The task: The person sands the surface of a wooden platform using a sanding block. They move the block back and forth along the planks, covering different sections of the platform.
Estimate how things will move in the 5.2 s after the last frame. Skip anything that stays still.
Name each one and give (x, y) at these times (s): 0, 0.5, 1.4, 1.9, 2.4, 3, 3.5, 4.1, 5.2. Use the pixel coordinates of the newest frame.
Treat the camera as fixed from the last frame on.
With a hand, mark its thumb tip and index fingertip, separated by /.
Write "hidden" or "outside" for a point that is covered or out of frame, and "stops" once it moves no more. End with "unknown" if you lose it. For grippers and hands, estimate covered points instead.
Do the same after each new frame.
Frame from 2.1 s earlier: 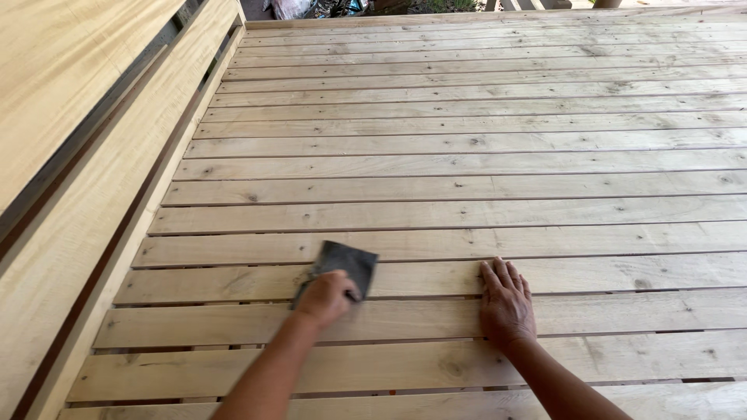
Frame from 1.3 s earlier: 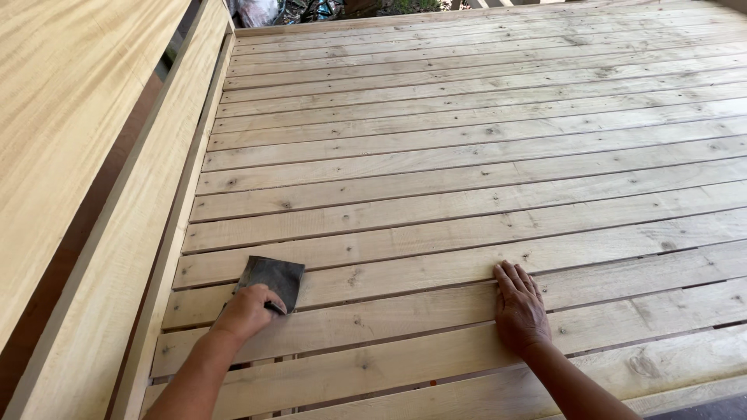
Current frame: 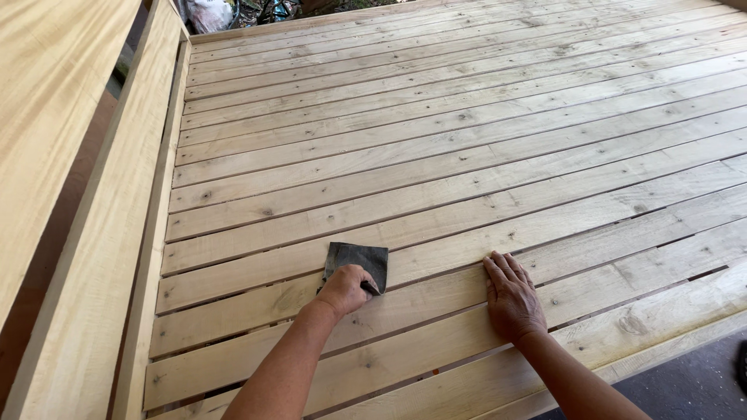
dark gray sandpaper sheet: (353, 272) (343, 273) (376, 268) (382, 268) (377, 269) (381, 268) (432, 252) (493, 238) (225, 307)
left hand: (367, 293)/(376, 289) (364, 291)/(368, 285) (386, 282)/(397, 284) (401, 285)/(411, 281) (396, 283)/(401, 279) (404, 283)/(408, 280) (447, 274)/(458, 272) (515, 257)/(515, 260) (244, 332)/(255, 323)
right hand: (488, 278)/(488, 255) (487, 279)/(488, 256) (487, 278)/(487, 255) (487, 277)/(487, 255) (487, 279)/(487, 256) (486, 279)/(487, 257) (512, 281)/(518, 250) (528, 263)/(536, 236) (516, 274)/(513, 254)

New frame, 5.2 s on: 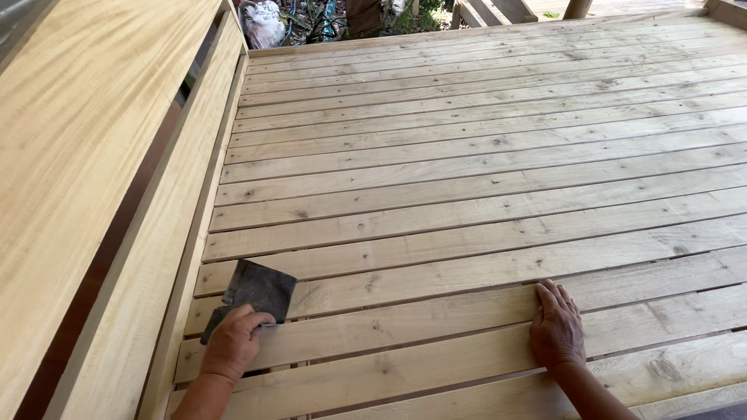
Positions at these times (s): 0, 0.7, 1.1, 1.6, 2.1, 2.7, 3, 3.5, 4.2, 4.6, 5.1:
dark gray sandpaper sheet: (252, 300) (287, 295) (403, 278) (358, 288) (449, 316) (413, 332) (311, 326) (381, 334) (312, 340) (355, 318) (356, 316)
left hand: (266, 326)/(278, 319) (302, 320)/(315, 311) (418, 296)/(422, 284) (366, 304)/(376, 278) (465, 339)/(466, 314) (421, 353)/(427, 321) (346, 338)/(345, 309) (396, 356)/(407, 325) (350, 358)/(354, 327) (379, 337)/(381, 305) (381, 333)/(382, 302)
right hand: (540, 303)/(539, 282) (522, 311)/(528, 287) (518, 312)/(524, 288) (517, 311)/(523, 286) stops

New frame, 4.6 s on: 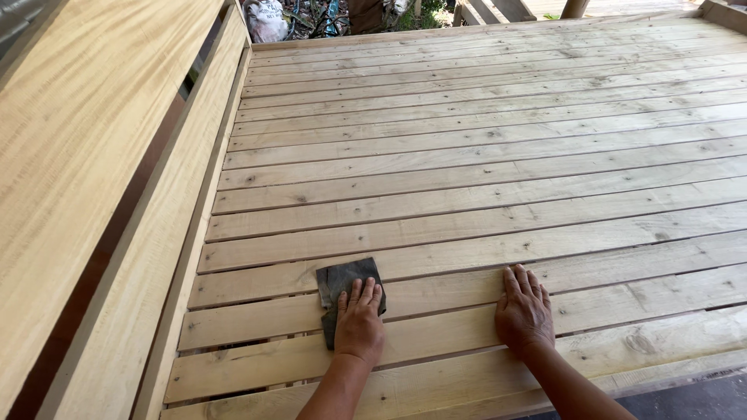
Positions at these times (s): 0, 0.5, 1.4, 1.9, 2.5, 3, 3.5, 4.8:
dark gray sandpaper sheet: (350, 297) (351, 296) (358, 307) (357, 309) (349, 295) (345, 303) (344, 312) (338, 295)
left hand: (373, 315)/(376, 286) (375, 311)/(377, 283) (384, 322)/(385, 294) (380, 327)/(383, 298) (374, 311)/(376, 283) (371, 321)/(371, 290) (362, 330)/(370, 300) (369, 306)/(372, 281)

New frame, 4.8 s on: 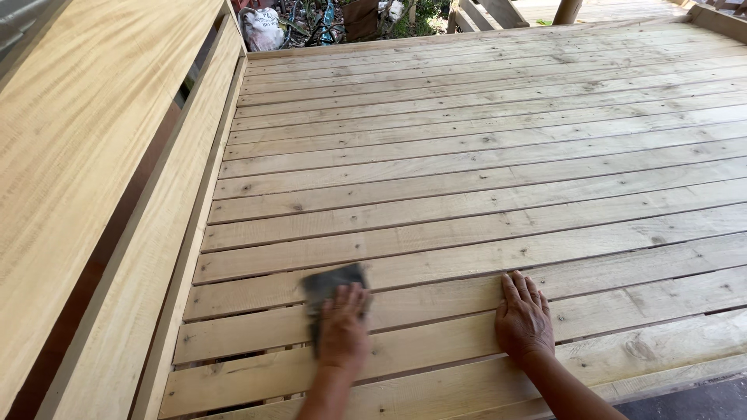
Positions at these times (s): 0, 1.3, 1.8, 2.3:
dark gray sandpaper sheet: (335, 303) (290, 286) stops
left hand: (366, 314)/(369, 289) (319, 292)/(314, 268) stops

